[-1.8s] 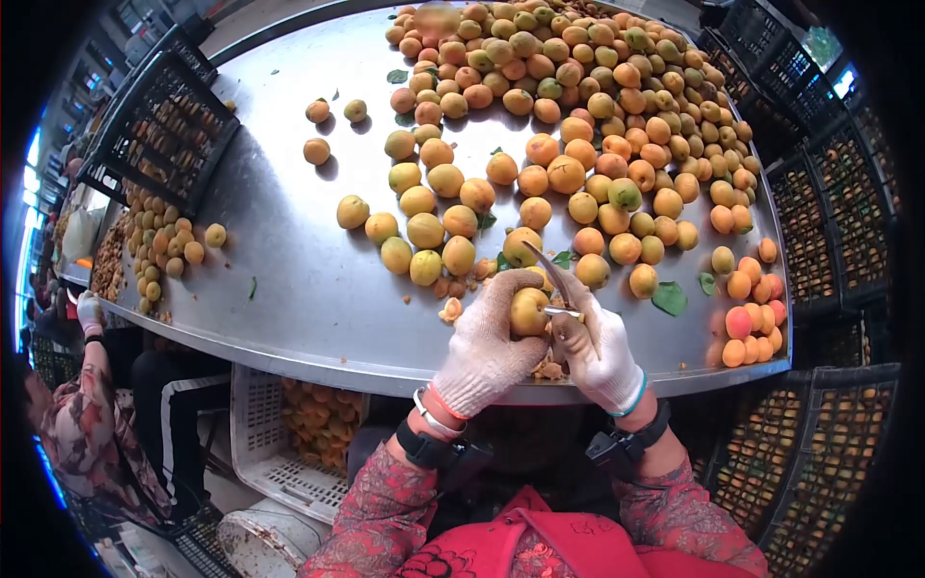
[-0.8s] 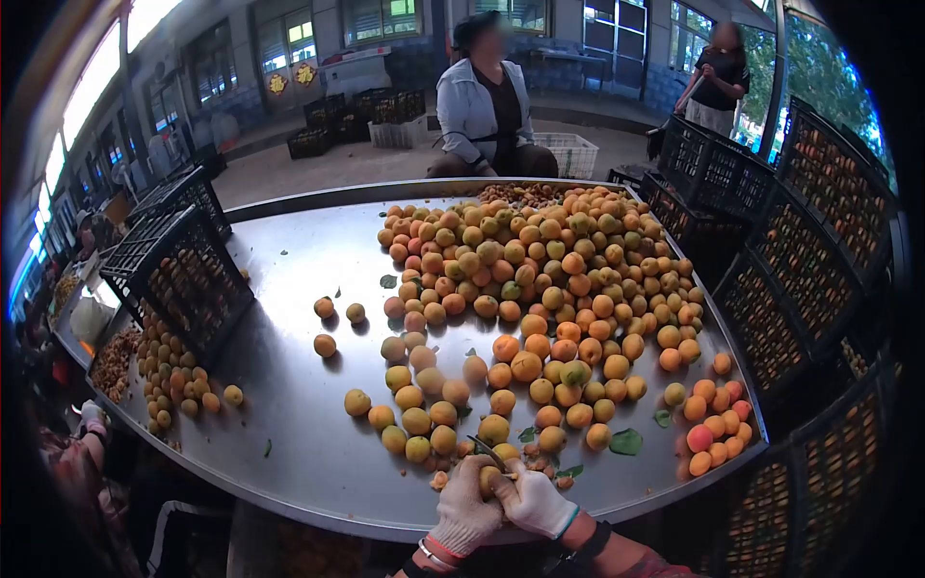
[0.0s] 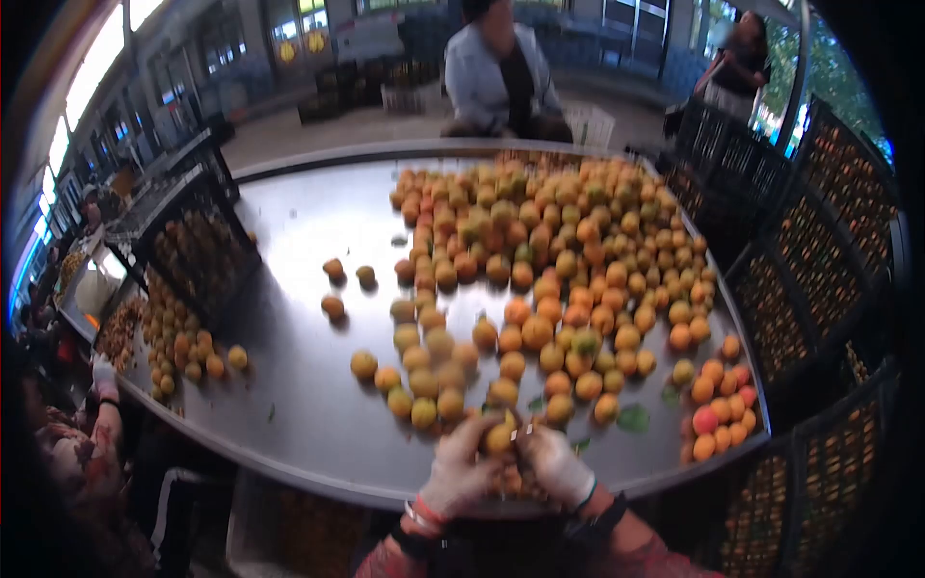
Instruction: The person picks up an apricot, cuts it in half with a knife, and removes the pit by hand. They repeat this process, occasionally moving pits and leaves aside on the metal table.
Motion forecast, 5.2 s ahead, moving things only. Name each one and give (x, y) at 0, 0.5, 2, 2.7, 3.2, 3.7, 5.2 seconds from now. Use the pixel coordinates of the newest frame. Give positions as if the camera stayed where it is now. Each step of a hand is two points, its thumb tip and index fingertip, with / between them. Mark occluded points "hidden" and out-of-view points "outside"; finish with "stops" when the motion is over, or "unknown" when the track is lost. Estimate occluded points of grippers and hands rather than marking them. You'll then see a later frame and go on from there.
yellow-orange apricot: (500, 438) (479, 424) (478, 418) (481, 416) (486, 419) (487, 420) (491, 431)
left hand: (507, 461)/(498, 418) (488, 442)/(481, 401) (459, 412)/(501, 400) (468, 414)/(487, 397) (459, 411)/(496, 403) (483, 418)/(489, 394) (493, 429)/(497, 414)
right hand: (517, 435)/(506, 436) (508, 459)/(514, 446) (500, 450)/(506, 439) (503, 454)/(515, 443) (499, 454)/(512, 444) (497, 455)/(511, 445) (504, 462)/(493, 448)

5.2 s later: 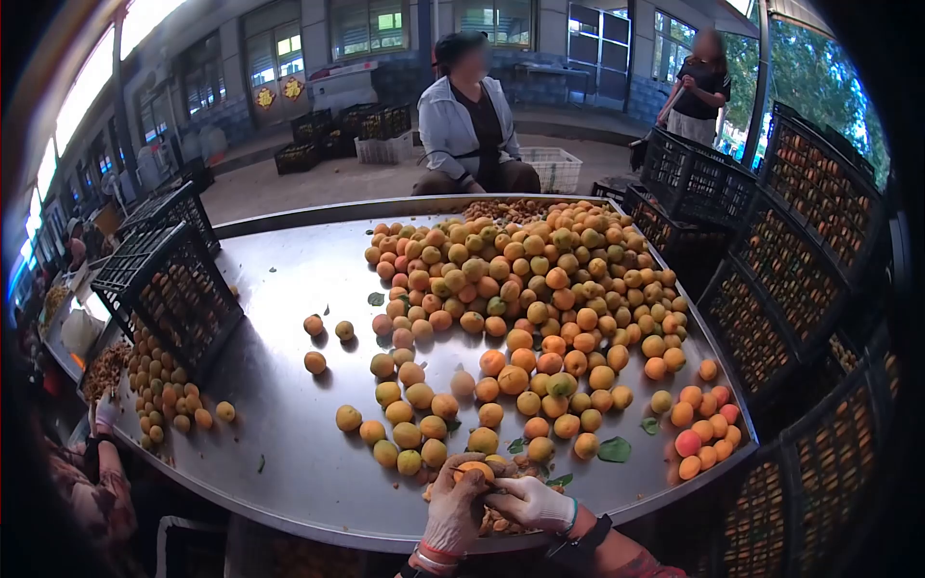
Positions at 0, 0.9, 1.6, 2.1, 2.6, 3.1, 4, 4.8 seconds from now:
curved knife with red handle: hidden (506, 476) (503, 480) (603, 450) (602, 459) (588, 443) (576, 452) (566, 465)
yellow-orange apricot: (473, 475) (493, 470) (464, 461) (500, 483) (516, 495) (520, 504) (516, 505) (535, 513)
left hand: (474, 473)/(477, 459) (503, 480)/(494, 451) (452, 459)/(466, 442) (515, 492)/(508, 465) (535, 502)/(530, 479) (541, 509)/(540, 487) (540, 507)/(535, 487) (548, 516)/(543, 493)
right hand: (488, 503)/(477, 490) (500, 490)/(501, 447) (495, 495)/(495, 451) (608, 428)/(593, 413) (593, 450)/(590, 420) (581, 429)/(570, 423) (583, 420)/(581, 441) (568, 434)/(572, 454)

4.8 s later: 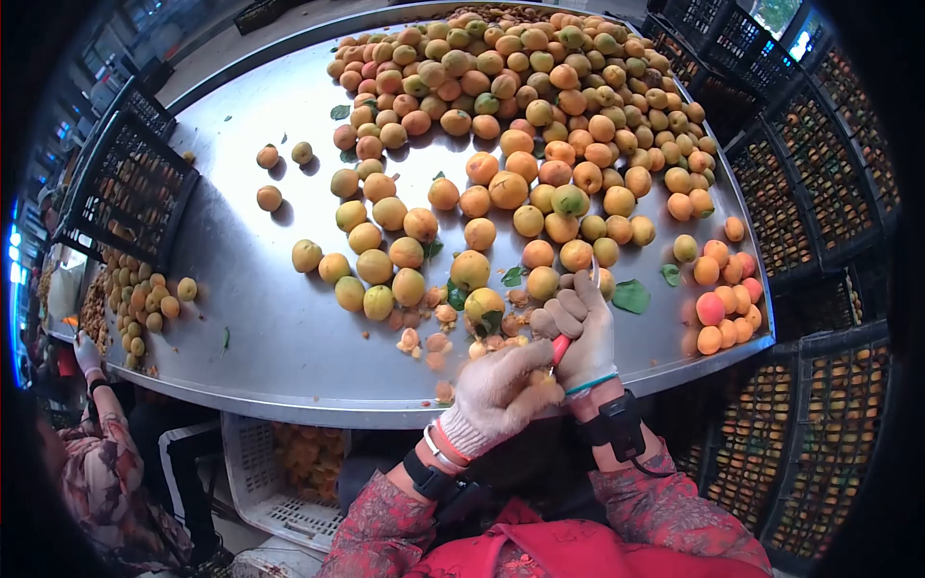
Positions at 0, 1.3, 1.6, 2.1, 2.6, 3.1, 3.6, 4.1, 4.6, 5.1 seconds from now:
curved knife with red handle: (578, 314) (637, 305) (649, 307) (609, 307) (579, 311) (547, 317) (535, 321) (551, 310) (543, 301) (515, 320)
yellow-orange apricot: (538, 383) (312, 451) hidden hidden hidden hidden hidden hidden hidden hidden
yellow apricot with orange blush: (484, 308) (484, 308) (484, 308) (508, 299) (536, 312) (510, 317) (498, 318) (470, 311) (477, 321) (481, 329)
left hand: (555, 389)/(549, 353) (304, 430)/(293, 416) (458, 339)/(449, 315) (525, 333)/(502, 274) (472, 314)/(467, 279) (477, 324)/(484, 311) (495, 352)/(494, 321) (476, 325)/(464, 291) (496, 352)/(472, 291) (509, 360)/(481, 292)
right hand: (582, 270)/(587, 299) (615, 285)/(608, 277) (633, 289)/(624, 278) (582, 303)/(583, 287) (531, 349)/(525, 292) (510, 348)/(511, 292) (492, 349)/(501, 294) (534, 304)/(531, 284) (533, 298)/(521, 301) (510, 347)/(508, 309)

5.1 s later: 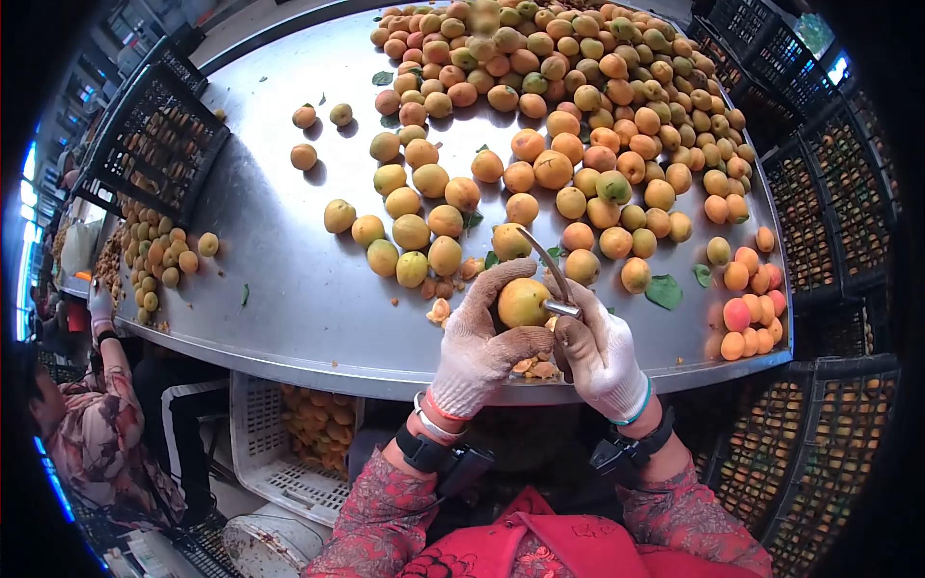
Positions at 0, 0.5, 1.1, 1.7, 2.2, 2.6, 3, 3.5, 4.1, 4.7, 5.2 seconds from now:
curved knife with red handle: (561, 296) (553, 299) (540, 313) (537, 312) (532, 309) (529, 308) (528, 310) (528, 308) (539, 303) stops
yellow apricot with orange blush: (523, 303) (526, 311) (513, 307) (486, 281) (484, 277) (497, 277) (495, 276) (497, 279) (513, 278) stops
left hand: (551, 337)/(527, 264) (530, 322)/(520, 276) (513, 319)/(505, 275) (457, 275)/(485, 244) (484, 278)/(495, 238) (472, 278)/(521, 258) (474, 271)/(529, 258) (458, 263)/(511, 252) (484, 267)/(519, 258) (472, 263)/(525, 257) (476, 265)/(531, 260)
right hand: (555, 323)/(553, 285) (545, 327)/(548, 294) (527, 324)/(519, 330) (522, 342)/(535, 328) (518, 335)/(530, 324) (513, 330)/(524, 311) (508, 326)/(529, 313) (511, 329)/(535, 324) (526, 321)/(539, 304) (518, 321)/(535, 313) (519, 319)/(537, 316)

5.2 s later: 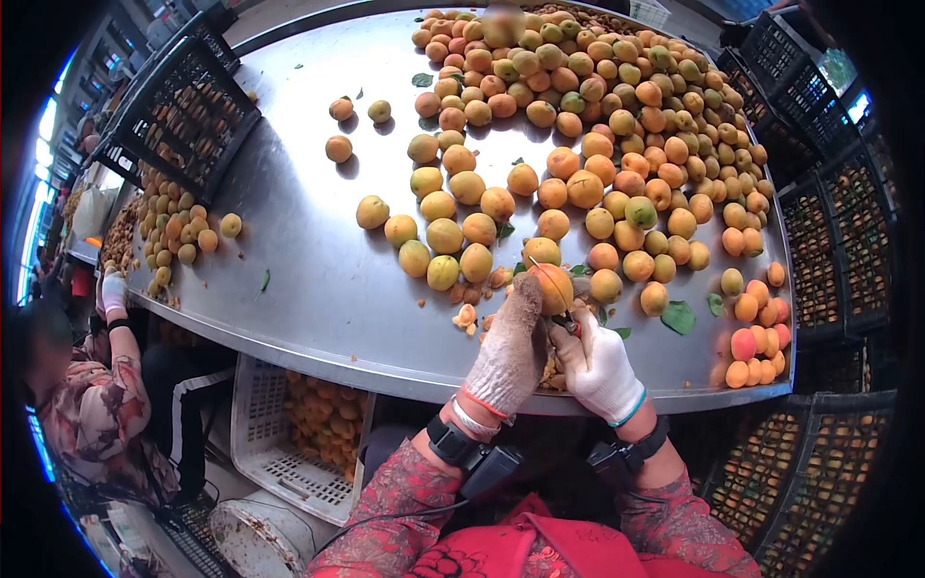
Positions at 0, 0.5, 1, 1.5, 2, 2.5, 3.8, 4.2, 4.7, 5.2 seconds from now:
curved knife with red handle: (567, 316) (563, 324) hidden hidden hidden (572, 320) (607, 314) (703, 320) (722, 333) (690, 323)
yellow apricot with orange blush: (549, 289) (548, 292) (541, 301) (530, 305) (540, 311) (558, 305) (562, 309) (567, 331) (581, 351) (580, 353)
left hand: (514, 276)/(563, 276) (512, 273)/(570, 283) (536, 292)/(549, 282) (537, 297)/(541, 284) (551, 317)/(550, 279) (567, 315)/(565, 283) (573, 311)/(569, 285) (571, 322)/(584, 305) (589, 346)/(598, 321) (595, 358)/(598, 333)
right hand: (549, 332)/(565, 330) (545, 340)/(564, 328) (546, 341)/(560, 337) (535, 350)/(528, 338) (542, 352)/(560, 330) (564, 341)/(573, 284) (579, 320)/(579, 298) (717, 280)/(699, 259) (729, 308)/(729, 260) (672, 311)/(666, 292)

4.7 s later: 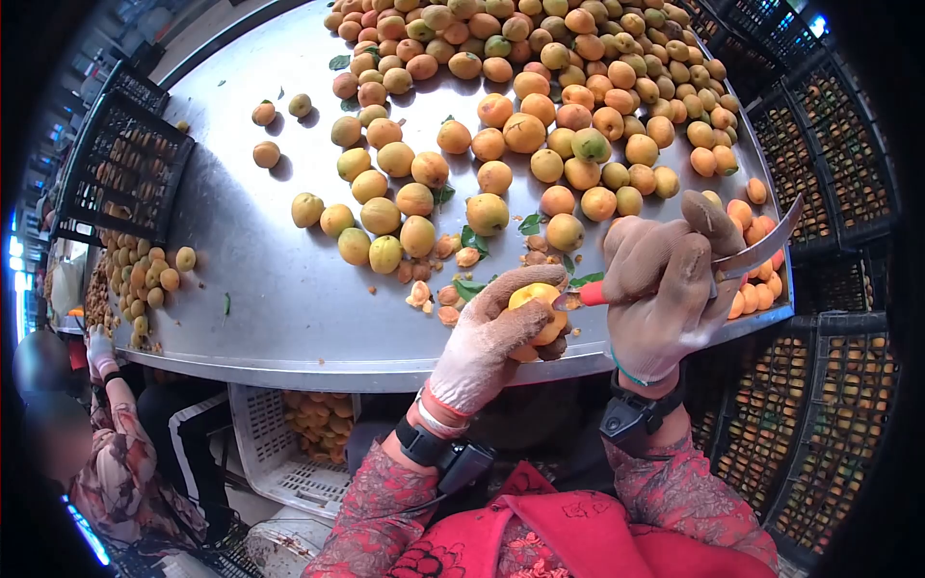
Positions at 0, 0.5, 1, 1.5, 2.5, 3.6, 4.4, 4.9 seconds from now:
curved knife with red handle: (697, 275) (657, 264) (635, 236) (641, 239) (580, 251) hidden (624, 259) (553, 280)
yellow apricot with orange blush: (536, 314) (539, 314) (545, 323) (544, 323) (538, 319) (286, 421) hidden hidden
yellow apricot: (623, 239) (623, 239) (623, 239) (623, 239) (623, 239) (626, 231) (548, 270) (517, 278)
left hand: (541, 308)/(553, 275) (558, 318)/(558, 287) (568, 320)/(565, 301) (568, 322)/(562, 300) (527, 289)/(543, 290) (274, 408)/(278, 404) (531, 244)/(557, 239) (490, 257)/(513, 247)
right hand: (700, 241)/(691, 180) (629, 253)/(620, 230) (639, 205)/(618, 218) (644, 208)/(617, 224) (560, 267)/(547, 246) (618, 247)/(634, 219) (586, 285)/(577, 250) (541, 297)/(536, 247)

